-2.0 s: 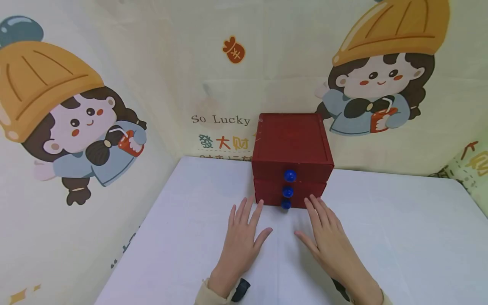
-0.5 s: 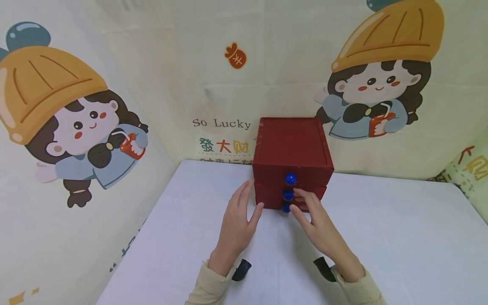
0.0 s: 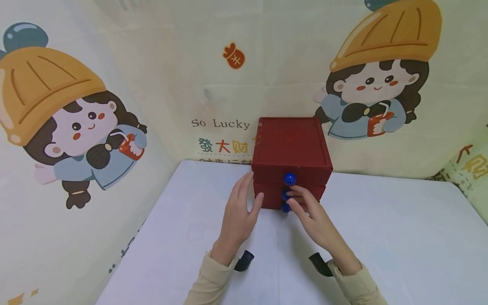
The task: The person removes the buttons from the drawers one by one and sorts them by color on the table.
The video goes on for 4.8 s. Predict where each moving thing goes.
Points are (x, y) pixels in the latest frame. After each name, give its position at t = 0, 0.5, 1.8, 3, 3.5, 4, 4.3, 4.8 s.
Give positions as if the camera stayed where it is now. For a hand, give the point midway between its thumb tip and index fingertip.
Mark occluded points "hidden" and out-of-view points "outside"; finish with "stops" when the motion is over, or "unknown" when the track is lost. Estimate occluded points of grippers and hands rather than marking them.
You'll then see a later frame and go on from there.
left hand: (257, 185) (258, 177) (261, 160) (256, 155) stops
right hand: (291, 197) (290, 192) (285, 185) (283, 182) (282, 182) (283, 185) (283, 186) (284, 190)

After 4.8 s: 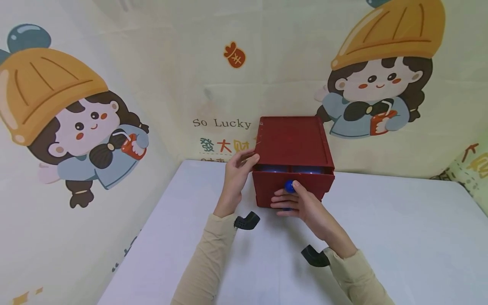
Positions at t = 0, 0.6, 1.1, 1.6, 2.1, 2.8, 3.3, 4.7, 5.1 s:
red drawer with blue knob: (294, 180) (293, 181) (294, 183) (294, 185) (294, 188) (294, 190) (294, 191) (294, 196) (294, 198)
right hand: (285, 189) (285, 193) (284, 197) (285, 202) (285, 210) (285, 215) (285, 218) (285, 227) (286, 232)

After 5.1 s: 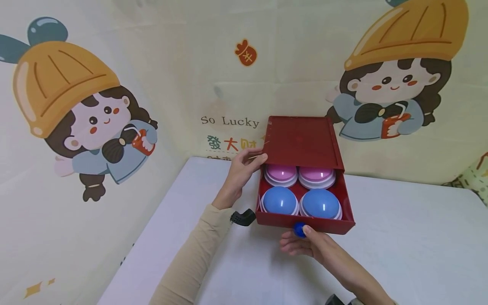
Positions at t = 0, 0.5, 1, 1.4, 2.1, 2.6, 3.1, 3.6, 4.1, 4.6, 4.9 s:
right hand: (294, 234) (294, 236) (295, 240) (294, 242) (293, 247) (293, 250) (293, 250) (294, 250) (306, 254) (318, 257) (325, 255)

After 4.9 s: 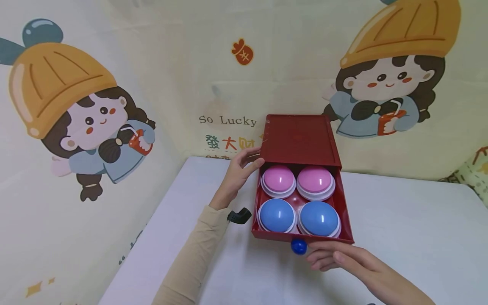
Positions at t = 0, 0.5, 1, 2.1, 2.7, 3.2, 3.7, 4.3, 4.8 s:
right hand: (322, 251) (323, 249) (326, 241) (327, 221) (321, 215) (316, 218) (313, 223) (313, 227) (315, 228)

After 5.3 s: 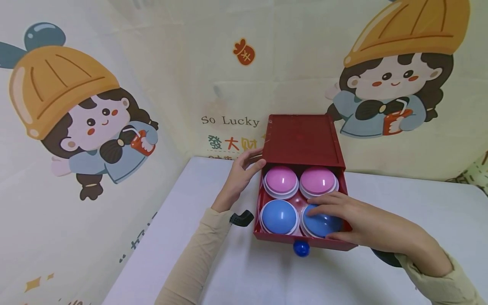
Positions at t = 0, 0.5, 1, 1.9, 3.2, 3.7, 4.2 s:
blue dome button with white base: (323, 220) (322, 220) (323, 219) (325, 213) (341, 202) (350, 198) (358, 194)
right hand: (319, 233) (319, 232) (319, 228) (324, 222) (341, 214) (350, 207) (358, 201)

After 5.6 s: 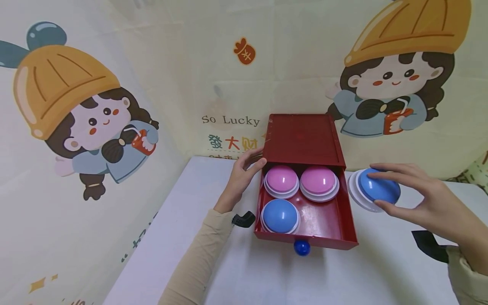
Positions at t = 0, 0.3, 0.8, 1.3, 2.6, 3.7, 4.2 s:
blue dome button with white base: (374, 189) (374, 190) (370, 189) (367, 191) (359, 199) (355, 202) (355, 202)
right hand: (376, 194) (375, 193) (372, 193) (368, 192) (354, 200) stops

